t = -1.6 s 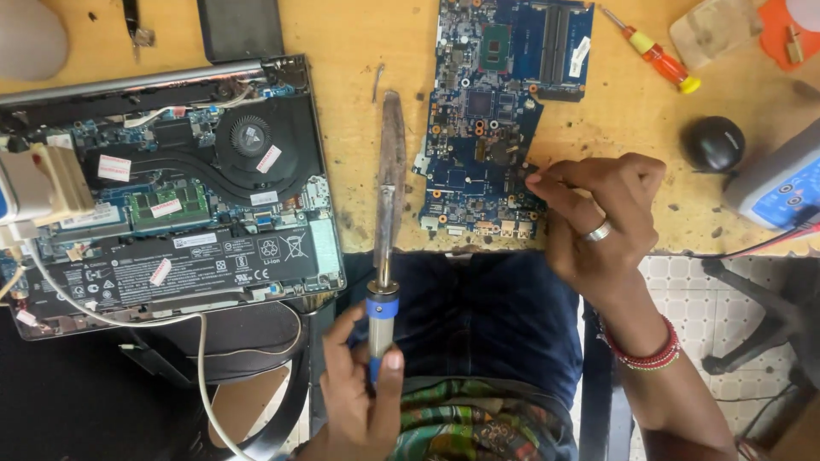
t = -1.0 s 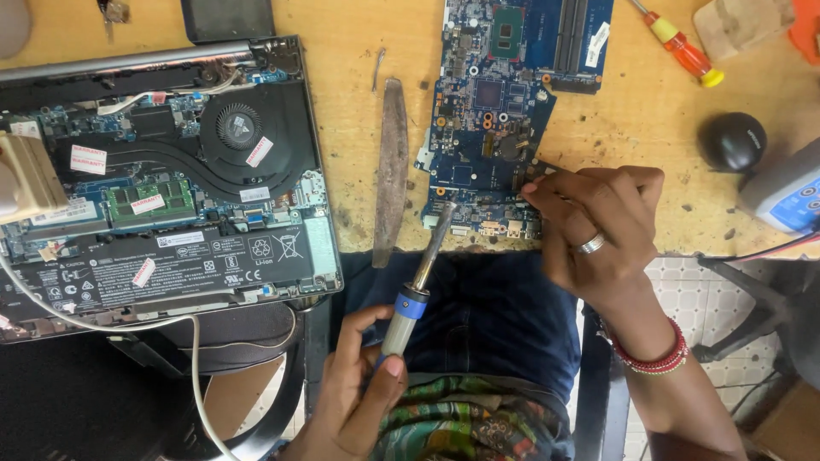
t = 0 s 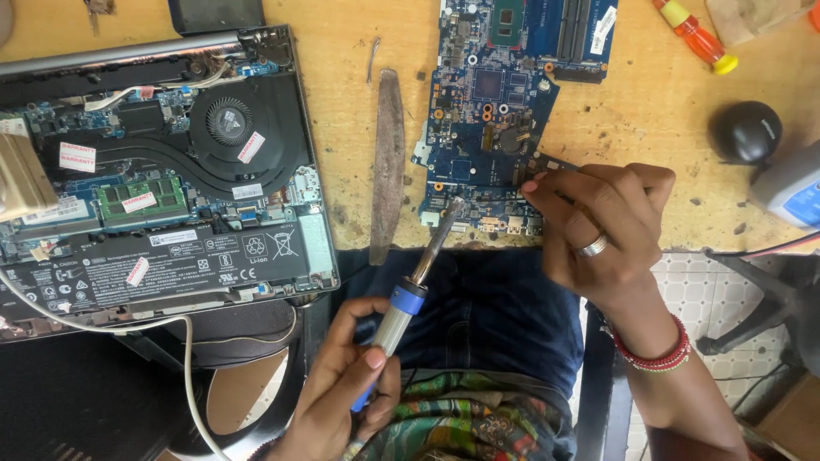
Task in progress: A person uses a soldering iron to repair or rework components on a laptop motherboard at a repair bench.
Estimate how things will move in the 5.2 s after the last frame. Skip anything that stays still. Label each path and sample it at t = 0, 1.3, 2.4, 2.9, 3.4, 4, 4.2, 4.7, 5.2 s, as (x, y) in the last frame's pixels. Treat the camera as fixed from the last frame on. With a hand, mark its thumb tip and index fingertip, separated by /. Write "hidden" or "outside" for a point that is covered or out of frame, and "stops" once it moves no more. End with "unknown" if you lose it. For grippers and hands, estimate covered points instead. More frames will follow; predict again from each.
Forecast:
blue and grey soldering iron: (407, 298) (395, 296) (399, 294) (402, 294) (398, 291) (398, 289) (398, 289) (389, 285) (400, 311)
black tweezers: (515, 192) (507, 194) (499, 194) (507, 189) (506, 186) (503, 183) (503, 182) (602, 185) (678, 187)
left hand: (384, 352)/(398, 312) (365, 350)/(387, 309) (368, 347)/(388, 309) (368, 348)/(390, 308) (362, 345)/(389, 305) (363, 344)/(388, 302) (363, 345)/(388, 302) (357, 348)/(383, 301) (381, 385)/(400, 332)
right hand: (566, 191)/(527, 191) (562, 188)/(528, 194) (559, 188)/(528, 196) (566, 184)/(534, 188) (560, 185)/(528, 189) (565, 188)/(529, 196) (564, 188)/(530, 194) (584, 188)/(551, 188) (681, 202)/(651, 178)

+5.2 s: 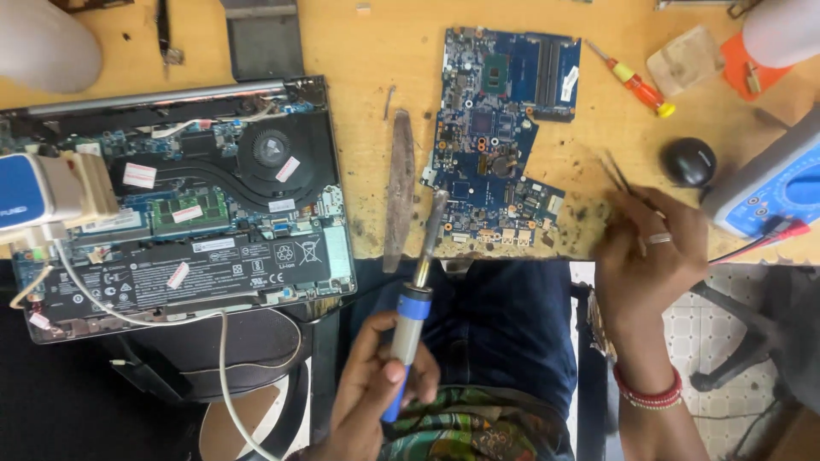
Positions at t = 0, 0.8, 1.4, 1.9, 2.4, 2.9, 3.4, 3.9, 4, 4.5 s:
blue and grey soldering iron: (414, 306) (589, 214) (619, 191) (618, 194) (664, 184) (656, 190) (625, 197) (517, 278) (515, 281) (489, 277)
flat metal file: (401, 190) (401, 190) (399, 188) (365, 192) (375, 204) (380, 216) (377, 214) (400, 214) (401, 219) (394, 232)
black tweezers: (625, 183) (608, 216) stops
left hand: (400, 367)/(413, 328) (549, 344)/(567, 257) (403, 273)/(413, 233) (426, 272)/(397, 226) (427, 280)/(402, 242) (409, 340)/(396, 317) (390, 286)/(426, 300) (401, 302)/(416, 330) (399, 303)/(413, 331) (389, 300)/(394, 338)
right hand: (642, 215)/(617, 195) (561, 309)/(587, 305) (620, 277)/(612, 286) (614, 267)/(611, 284) (720, 250)/(740, 243) (712, 209)/(687, 195) (702, 221)/(675, 200) (528, 303)/(556, 289) (534, 302)/(554, 289) (507, 291)/(525, 282)

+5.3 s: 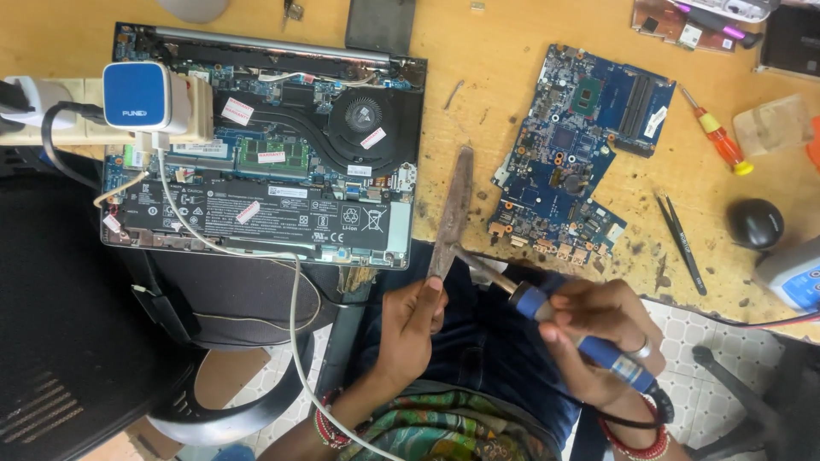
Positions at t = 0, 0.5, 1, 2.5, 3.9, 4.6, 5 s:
blue and grey soldering iron: (528, 301) (526, 302) (534, 282) (516, 272) (677, 260) (687, 236) (682, 231)
flat metal file: (454, 218) (452, 214) (453, 215) (455, 215) (462, 189) stops
short piece of solder wire: (452, 95) (452, 95) (452, 95) (452, 95) (452, 95) (452, 95) (468, 101)
left hand: (434, 283)/(430, 320) (434, 280)/(424, 317) (435, 280)/(428, 317) (436, 277)/(425, 315) (465, 287)/(478, 318) (423, 130)/(463, 106) (429, 103)/(453, 112)
right hand: (548, 327)/(565, 328) (544, 328)/(559, 325) (551, 303)/(567, 307) (527, 294)/(547, 300) (716, 256)/(701, 263) (714, 269)/(720, 271) (708, 262)/(716, 256)

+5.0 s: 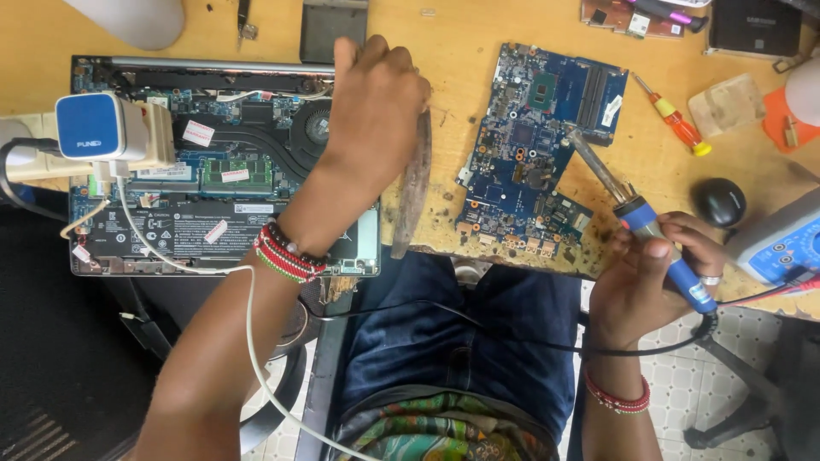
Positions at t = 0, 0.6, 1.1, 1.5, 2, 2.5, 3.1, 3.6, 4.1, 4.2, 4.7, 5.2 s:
blue and grey soldering iron: (637, 216) (633, 217) (633, 216) (631, 214) (624, 209) (629, 219) (603, 230) stops
short piece of solder wire: (426, 105) (448, 113) (459, 138) (470, 161) (486, 197) stops
left hand: (387, 111)/(411, 118) (449, 111)/(457, 109) (379, 68)/(444, 28) (461, 202)/(488, 194) (461, 198)/(469, 188) (474, 196)/(485, 193) (464, 197)/(477, 204) stops
right hand: (661, 245)/(672, 238) (658, 242)/(669, 237) (657, 242)/(670, 240) (655, 241)/(665, 237) (640, 239)/(654, 233) (650, 247)/(688, 239) (634, 249)/(661, 240) stops

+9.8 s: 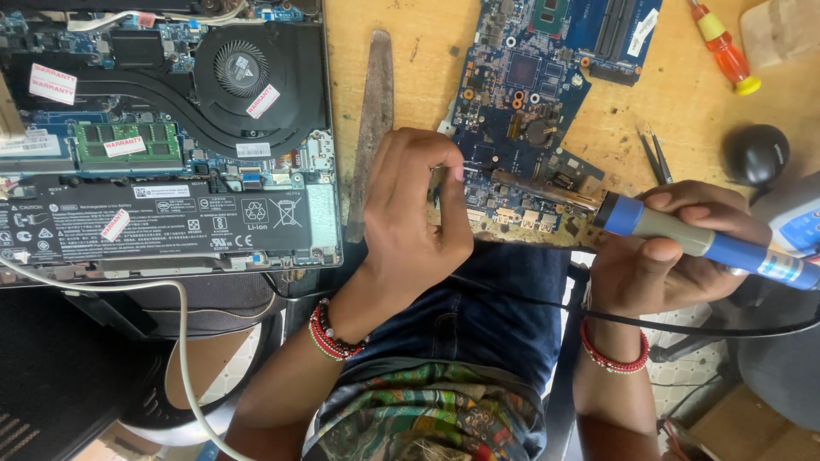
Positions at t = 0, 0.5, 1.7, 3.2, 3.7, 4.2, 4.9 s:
blue and grey soldering iron: (621, 214) (643, 211) (619, 208) stops
short piece of solder wire: (473, 169) (471, 169) (458, 165) stops
left hand: (444, 172)/(459, 175) (445, 171)/(457, 171) (451, 167)/(451, 159) stops
right hand: (663, 250)/(696, 224) (685, 255)/(776, 215) (675, 242)/(817, 195) (679, 249)/(802, 195) (670, 250)/(785, 193) (679, 251)/(807, 198) (676, 241)/(799, 187)

